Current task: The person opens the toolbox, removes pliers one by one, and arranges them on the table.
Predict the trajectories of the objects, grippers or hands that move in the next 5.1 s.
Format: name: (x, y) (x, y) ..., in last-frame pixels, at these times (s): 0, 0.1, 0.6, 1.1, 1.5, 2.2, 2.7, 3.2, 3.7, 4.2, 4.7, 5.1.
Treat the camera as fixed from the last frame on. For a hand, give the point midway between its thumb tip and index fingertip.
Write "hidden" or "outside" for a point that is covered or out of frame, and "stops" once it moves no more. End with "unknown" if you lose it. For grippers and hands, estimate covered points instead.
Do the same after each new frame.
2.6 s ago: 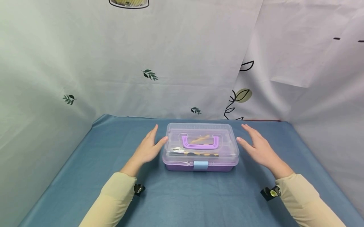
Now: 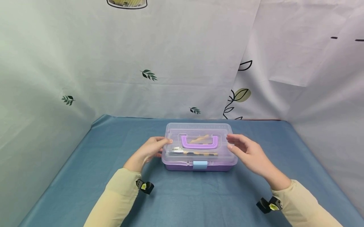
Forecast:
right hand: (226, 142) (226, 143) (219, 152) (208, 169) (206, 170) (202, 170) (202, 170) (202, 169) (202, 173) (201, 175) (201, 179) (207, 173)

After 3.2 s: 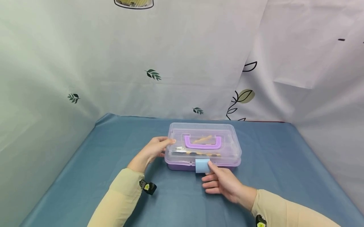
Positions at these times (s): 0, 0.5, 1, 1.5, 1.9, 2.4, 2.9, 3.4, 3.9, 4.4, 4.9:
left hand: (169, 140) (169, 140) (169, 140) (168, 140) (168, 140) (167, 138) (168, 136) (170, 143) (169, 151) stops
right hand: (205, 169) (205, 173) (203, 175) (204, 179) (210, 173) (219, 164) (229, 155) (232, 147) (234, 149) (229, 154) (229, 154)

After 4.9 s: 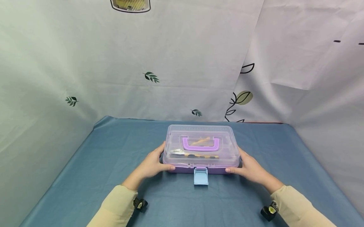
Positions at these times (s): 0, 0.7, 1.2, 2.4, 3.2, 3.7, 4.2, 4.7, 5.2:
left hand: (168, 154) (169, 151) (168, 149) (165, 146) (164, 141) (164, 138) (164, 137) (164, 135) (164, 134)
right hand: (227, 156) (229, 154) (232, 152) (234, 145) (235, 141) (236, 137) (237, 137) stops

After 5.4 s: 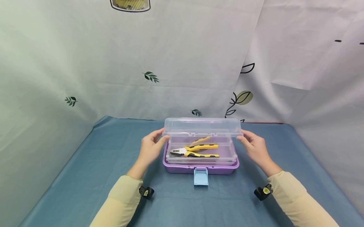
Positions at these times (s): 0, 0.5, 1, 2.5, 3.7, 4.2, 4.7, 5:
purple toolbox with clear lid: (202, 146) (202, 146) (202, 144) (202, 142) (201, 139) stops
left hand: (163, 133) (164, 131) (164, 128) (165, 118) (164, 113) (164, 111) (162, 113) (163, 114)
right hand: (237, 134) (236, 131) (236, 129) (235, 120) (233, 113) (233, 110) (235, 117) (235, 118)

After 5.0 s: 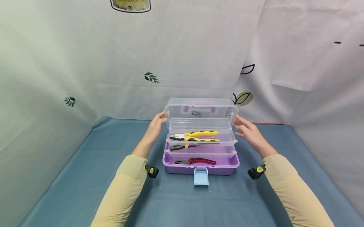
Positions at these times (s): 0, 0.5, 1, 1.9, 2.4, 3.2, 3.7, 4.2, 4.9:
left hand: (163, 115) (163, 118) (163, 123) stops
right hand: (235, 119) (236, 121) (236, 125) (233, 129) (234, 127) (233, 124) (233, 123) (231, 123) (230, 121)

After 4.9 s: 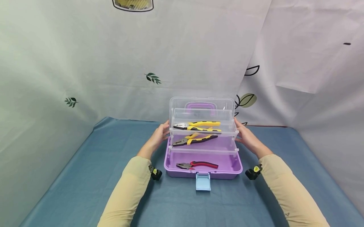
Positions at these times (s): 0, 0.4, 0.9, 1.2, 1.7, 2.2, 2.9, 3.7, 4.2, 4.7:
left hand: (165, 124) (165, 124) (165, 124) (165, 125) (165, 126) (166, 127) (164, 133) (164, 147) stops
right hand: (233, 123) (232, 124) (231, 122) (232, 123) (230, 125) (229, 128) (231, 128) (233, 127) (237, 122) (220, 123)

